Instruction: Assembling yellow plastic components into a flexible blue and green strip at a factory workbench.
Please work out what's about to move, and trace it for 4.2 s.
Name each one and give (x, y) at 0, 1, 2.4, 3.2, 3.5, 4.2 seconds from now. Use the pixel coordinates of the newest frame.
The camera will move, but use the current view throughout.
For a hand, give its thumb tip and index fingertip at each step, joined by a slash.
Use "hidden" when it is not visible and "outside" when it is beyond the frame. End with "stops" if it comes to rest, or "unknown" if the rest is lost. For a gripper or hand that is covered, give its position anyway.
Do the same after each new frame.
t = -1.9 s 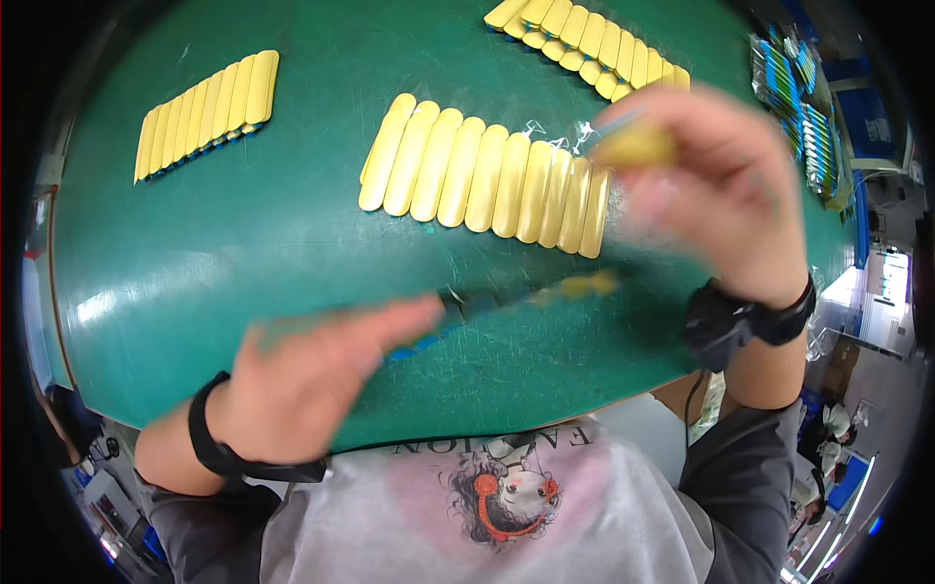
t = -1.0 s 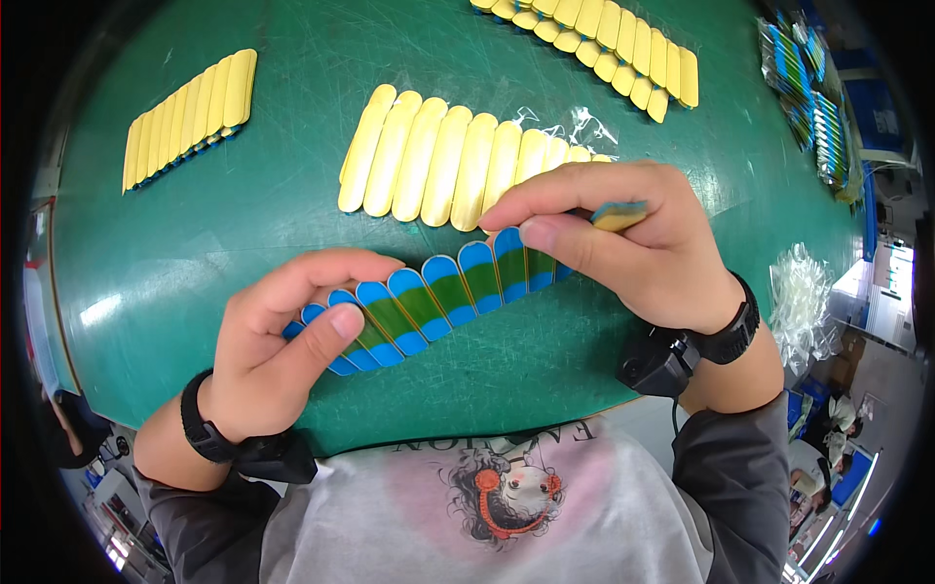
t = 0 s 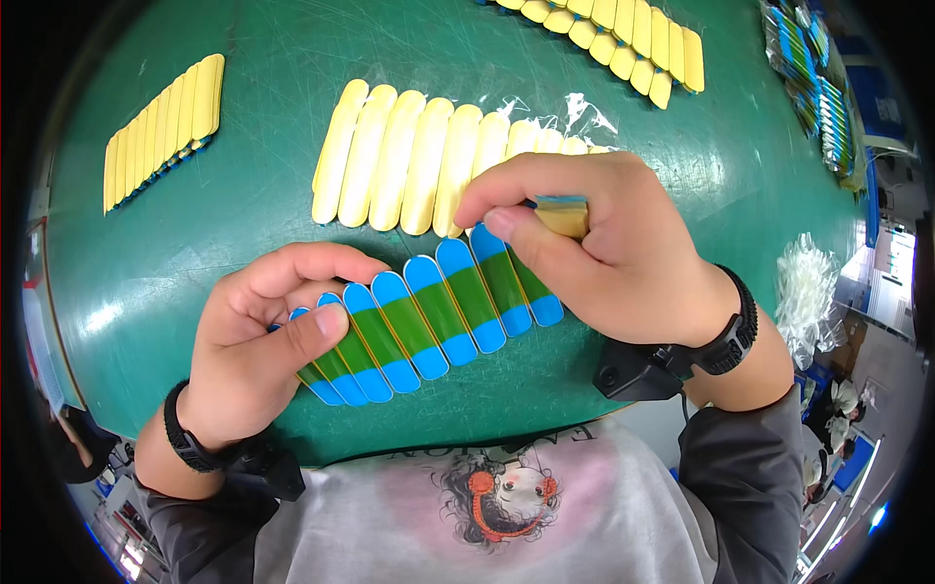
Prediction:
strip of yellow and blue pieces: (431, 314) (415, 331) (446, 284) (167, 117) (146, 141) (146, 141)
single yellow and blue stick: (562, 216) (661, 353) (685, 195) (230, 22) (253, 22) (783, 248)
clear plastic film: hidden (403, 347) (428, 335) (428, 335) (428, 335) (625, 252)
left hand: (344, 312)/(375, 269) (313, 337)/(308, 321) (441, 309)/(446, 259) (112, 157)/(109, 120) (101, 164)/(94, 97) (166, 209)/(159, 107)
right hand: (505, 227)/(481, 225) (578, 304)/(586, 276) (583, 225)/(550, 196) (216, 46)/(228, 30) (205, 71)/(247, 32) (724, 194)/(732, 188)

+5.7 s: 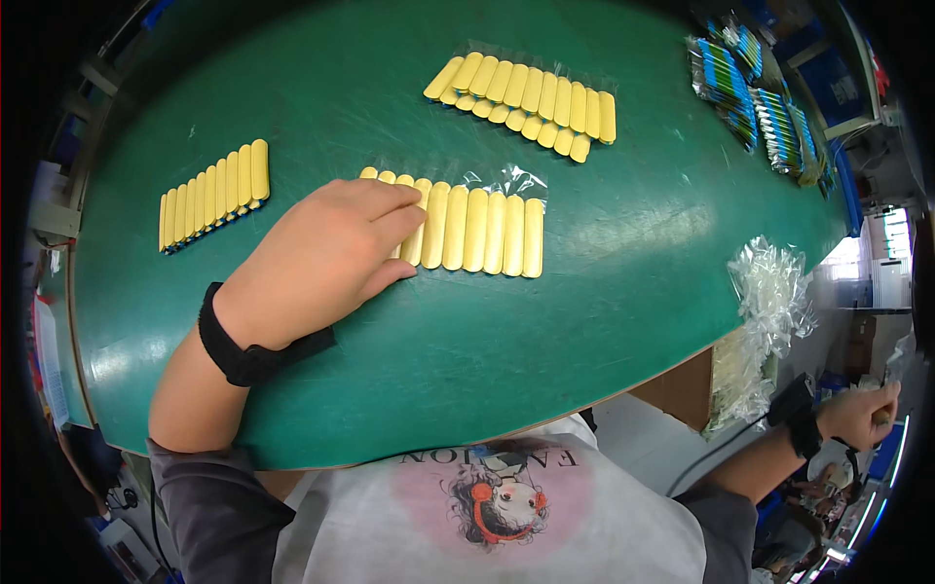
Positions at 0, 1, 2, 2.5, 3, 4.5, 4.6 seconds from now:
strip of yellow and blue pieces: (456, 228) (455, 223) (283, 109) (476, 387) (466, 383) (478, 390) (475, 392)
single yellow and blue stick: hidden (758, 325) (606, 183) (481, 314) (421, 345) hidden hidden
clear plastic film: (894, 365) (782, 286) hidden hidden hidden hidden hidden
clear plastic film: hidden hidden hidden (463, 327) (431, 319) (445, 322) (458, 325)
left hand: (398, 271)/(420, 215) (405, 192)/(419, 165) (302, 279)/(341, 224) (434, 465)/(456, 422) (429, 457)/(450, 412) (409, 452)/(443, 417) (411, 449)/(454, 415)
right hand: (893, 389)/(889, 385) (758, 310)/(769, 309) (556, 178)/(547, 155) (502, 310)/(500, 287) (442, 364)/(435, 341) (545, 370)/(546, 357) (631, 373)/(633, 359)

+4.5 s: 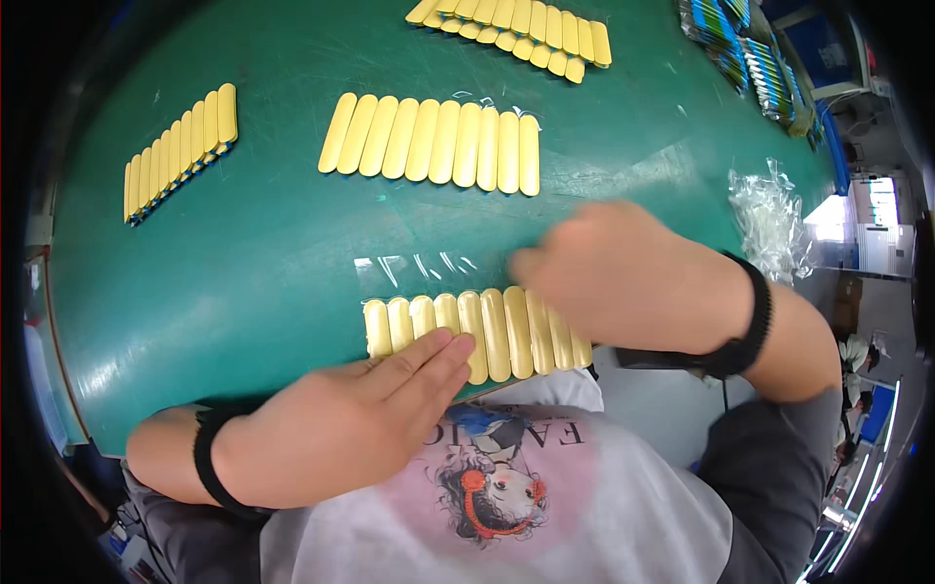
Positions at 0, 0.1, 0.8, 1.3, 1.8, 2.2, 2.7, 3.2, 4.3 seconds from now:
strip of yellow and blue pieces: (479, 336) (478, 336) (480, 247) (470, 253) (475, 263) (489, 257) (486, 238) (232, 98) (176, 149)
single yellow and blue stick: hidden hidden (636, 212) (593, 184) (627, 207) (614, 296) (778, 210) outside (726, 188)
clear plastic film: (435, 267) (450, 269) hidden hidden hidden hidden (502, 272) (502, 272) (614, 212)
left hand: (407, 412)/(443, 368) (409, 408)/(457, 363) (409, 222)/(444, 212) (416, 219)/(446, 208) (414, 281)/(435, 219) (408, 319)/(431, 253) (336, 233)/(353, 241) (153, 131)/(161, 92) (169, 220)/(166, 128)
right hand: (557, 304)/(557, 289) (645, 309)/(647, 293) (604, 228)/(592, 198) (553, 190)/(548, 190) (581, 215)/(575, 203) (575, 302)/(576, 246) (676, 190)/(681, 171) (314, 14)/(331, 16) (665, 165)/(682, 175)

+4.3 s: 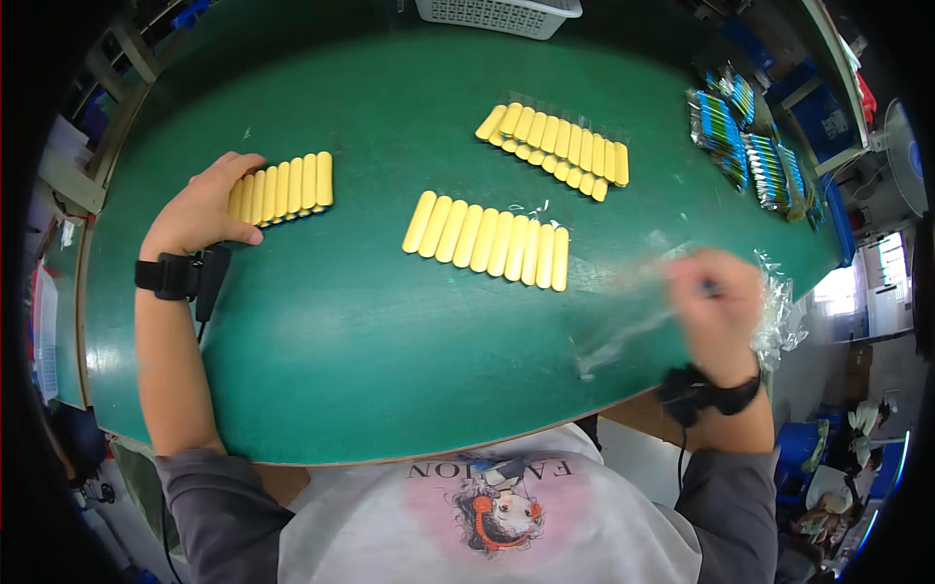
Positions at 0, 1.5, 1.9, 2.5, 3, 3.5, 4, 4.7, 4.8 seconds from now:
strip of yellow and blue pieces: (488, 241) (488, 241) (488, 241) (488, 241) (512, 249) (530, 206) (525, 196) (515, 192) (515, 192)
single yellow and blue stick: (710, 288) (564, 176) (551, 168) (531, 156) (513, 146) (643, 173) (618, 194) (606, 180) (606, 181)
left hand: (252, 245)/(262, 163) (507, 357)/(525, 267) (500, 362)/(499, 289) (502, 383)/(520, 281) (437, 307)/(498, 231) (489, 162)/(502, 169) (490, 147)/(494, 163) stops
right hand: (666, 271)/(677, 279) (558, 184)/(566, 182) (448, 194)/(470, 194) (551, 230)/(569, 228) (493, 169)/(505, 138) (629, 167)/(623, 165) (592, 192)/(569, 170) (573, 171)/(566, 165) (573, 172)/(566, 167)

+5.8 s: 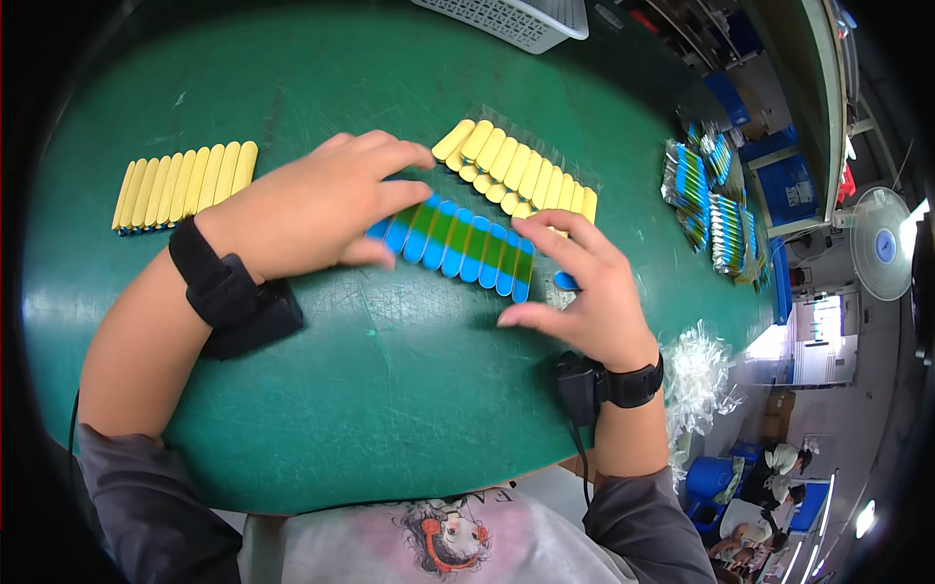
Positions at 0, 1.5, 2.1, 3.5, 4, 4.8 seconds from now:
strip of yellow and blue pieces: (450, 239) (510, 209) (627, 299) (515, 316) (514, 331) (510, 317)
single yellow and blue stick: (565, 277) (801, 405) (786, 371) (664, 290) (586, 374) (576, 350)
clear plastic film: hidden (476, 252) hidden (447, 253) stops
left hand: (383, 258)/(416, 191) (442, 206)/(436, 200) (490, 296)/(506, 268) (509, 318)/(517, 338) (501, 378)/(478, 377) (467, 381)/(463, 360)
right hand: (507, 303)/(527, 232) (790, 378)/(799, 355) (749, 327)/(752, 296) (623, 258)/(628, 222) (522, 349)/(521, 316) (506, 355)/(517, 341)

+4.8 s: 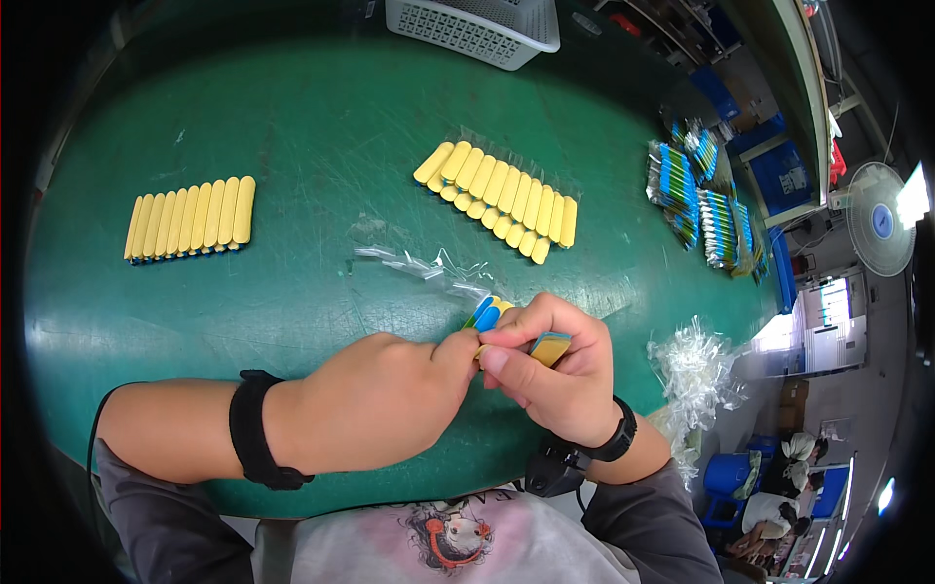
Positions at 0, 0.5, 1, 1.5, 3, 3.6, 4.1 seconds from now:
strip of yellow and blue pieces: (491, 324) (491, 321) (481, 326) (515, 309) stops
single yellow and blue stick: (549, 349) (551, 349) (547, 353) (549, 375) (555, 370) stops
left hand: (453, 385)/(448, 366) (451, 388)/(449, 362) (466, 388)/(457, 366) (454, 373)/(501, 292) (442, 359)/(485, 281) (443, 362)/(479, 289) (442, 357)/(477, 288)

